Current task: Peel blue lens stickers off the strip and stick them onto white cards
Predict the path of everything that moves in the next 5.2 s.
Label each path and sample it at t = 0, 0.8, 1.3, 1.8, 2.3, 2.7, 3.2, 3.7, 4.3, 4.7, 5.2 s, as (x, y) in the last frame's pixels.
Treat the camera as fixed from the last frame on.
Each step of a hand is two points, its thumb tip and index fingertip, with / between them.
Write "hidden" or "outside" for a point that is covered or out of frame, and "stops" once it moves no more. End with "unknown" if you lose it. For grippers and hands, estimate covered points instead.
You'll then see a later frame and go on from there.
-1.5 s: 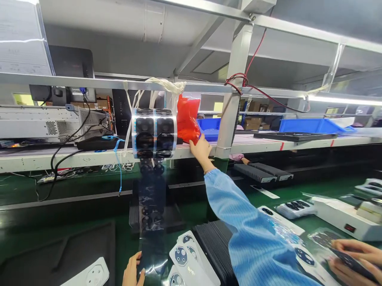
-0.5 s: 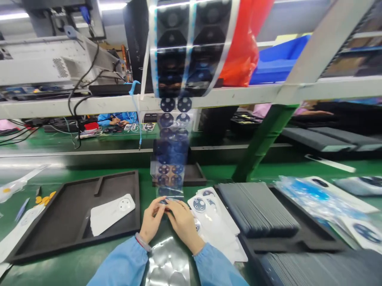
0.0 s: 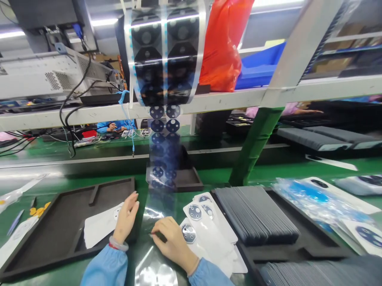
white phone-back card: (106, 223) (112, 216) (159, 228) (167, 238) (167, 240) (167, 240) (168, 240) (168, 241) (168, 241) (165, 237) (214, 220)
round blue lens sticker: (156, 234) (170, 209) (177, 203) (165, 218) (165, 219) (164, 219) (164, 219) (164, 219) (165, 220) (160, 216) (204, 202)
left hand: (136, 201)/(136, 193) (124, 213)/(116, 198) (163, 213)/(158, 206) (165, 228)/(165, 215) (166, 229)/(165, 216) (165, 229)/(165, 217) (165, 229)/(165, 218) (165, 230)/(165, 217) (166, 223)/(165, 220) (158, 216)/(160, 217) (125, 209)/(117, 198)
right hand: (154, 230)/(152, 234) (172, 208)/(176, 206) (178, 205)/(180, 200) (167, 215)/(171, 219) (166, 217)/(170, 220) (166, 217)/(170, 221) (167, 217)/(171, 221) (167, 218)/(170, 221) (165, 217)/(171, 209) (163, 218)/(163, 208) (208, 201)/(210, 190)

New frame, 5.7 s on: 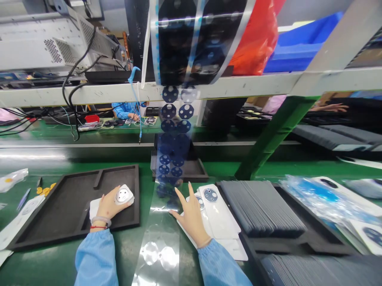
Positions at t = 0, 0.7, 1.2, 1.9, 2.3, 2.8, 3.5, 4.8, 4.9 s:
white phone-back card: (112, 204) (139, 214) (148, 212) (162, 223) (166, 225) (167, 226) stops
left hand: (128, 201)/(121, 187) (146, 195)/(158, 198) (157, 199)/(146, 190) (173, 214)/(161, 200) (174, 215)/(168, 202) stops
right hand: (173, 209)/(175, 189) (172, 204)/(168, 204) (176, 204)/(179, 205) stops

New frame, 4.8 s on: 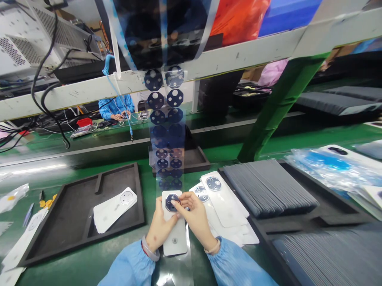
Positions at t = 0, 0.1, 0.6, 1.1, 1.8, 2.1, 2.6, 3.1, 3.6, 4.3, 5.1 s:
clear sticker backing strip: (169, 159) (169, 159) (169, 159) (169, 159) (169, 159) (169, 159) (169, 159) (169, 159) (169, 159) (163, 164) (169, 165)
white phone-back card: (174, 223) (175, 223) (177, 225) (179, 224) (177, 225) (182, 228) (181, 230) (169, 207) (226, 198) stops
white phone-back card: (115, 209) (115, 209) (115, 209) (115, 209) (115, 209) (115, 209) (115, 209) (115, 209) (116, 207) (137, 211) (146, 211)
round blue lens sticker: (173, 203) (173, 202) (171, 206) (171, 205) (172, 204) (178, 207) (178, 207) (162, 194) (216, 182) stops
left hand: (180, 211)/(171, 198) (179, 211)/(171, 198) (166, 203)/(168, 208) (172, 204)/(168, 203) (170, 202)/(167, 205) (174, 208)/(174, 207) (175, 208)/(172, 209) (160, 198)/(159, 199) (130, 206)/(117, 192) (136, 195)/(154, 194) (143, 190)/(160, 195)
right hand: (173, 200)/(180, 199) (173, 200)/(180, 199) (173, 203)/(178, 201) (174, 201)/(183, 188) (173, 203)/(173, 192) (175, 205)/(177, 198) (180, 199)/(176, 196) (168, 217)/(169, 189) (188, 194)/(196, 178) (172, 198)/(171, 185) (173, 207)/(174, 185)

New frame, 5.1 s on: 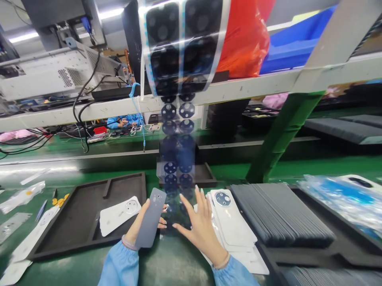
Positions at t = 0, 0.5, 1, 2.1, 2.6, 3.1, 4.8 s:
white phone-back card: (151, 218) (148, 218) (148, 216) (179, 236) (179, 236) (179, 236) (202, 218)
round blue lens sticker: hidden (171, 211) (177, 222) (178, 215) (178, 215) (178, 215) (197, 202)
left hand: (150, 197)/(166, 205) (147, 196)/(166, 204) (149, 198)/(155, 196) (181, 224)/(175, 210) (180, 224)/(174, 210) (180, 224)/(175, 211) (168, 213)/(168, 201)
right hand: (177, 218)/(181, 197) (179, 220)/(169, 215) (179, 217)/(182, 218) (180, 214)/(182, 214) (181, 214)/(183, 214) (180, 214)/(183, 214) (209, 198)/(209, 185)

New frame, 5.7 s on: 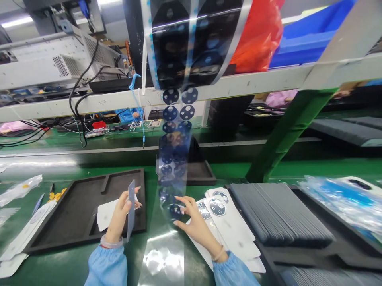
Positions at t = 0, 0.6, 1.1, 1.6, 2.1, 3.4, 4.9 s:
white phone-back card: (131, 211) (146, 215) (169, 231) (178, 235) (178, 235) (178, 237) (178, 244)
round blue lens sticker: (175, 211) (172, 216) (175, 215) (177, 213) (178, 213) (177, 213) (180, 222)
left hand: (133, 197)/(137, 192) (144, 194)/(157, 199) (179, 221)/(164, 212) (176, 221)/(171, 208) (176, 221)/(171, 209) (176, 222)/(172, 209) (181, 224)/(177, 221)
right hand: (179, 219)/(175, 198) (176, 218)/(172, 221) (180, 213)/(183, 211) (180, 211)/(183, 210) stops

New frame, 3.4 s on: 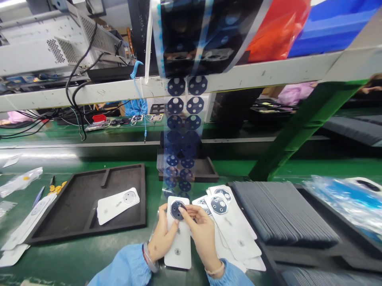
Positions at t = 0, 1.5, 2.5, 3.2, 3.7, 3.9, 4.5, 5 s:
white phone-back card: (178, 233) (178, 240) (231, 219) (237, 221) stops
white phone-back card: (118, 206) (118, 206) (118, 204) (148, 219) (153, 220) (152, 215) (175, 228) (182, 230)
round blue lens sticker: (178, 210) (181, 218) (219, 198) (227, 201) stops
round blue lens sticker: hidden hidden hidden (172, 202) (172, 201) (176, 206) (179, 210) (178, 210)
left hand: (177, 218)/(172, 205) (182, 221)/(177, 217) (130, 206)/(123, 193) (150, 200)/(164, 202) (150, 201)/(165, 201) (147, 196)/(161, 197) (179, 216)/(169, 209) (175, 218)/(172, 204)
right hand: (181, 208)/(184, 208) (182, 207)/(181, 207) (208, 194)/(216, 177) (179, 208)/(174, 201) (187, 204)/(179, 199) (185, 211)/(174, 211) (180, 209)/(182, 208) (179, 208)/(181, 209)

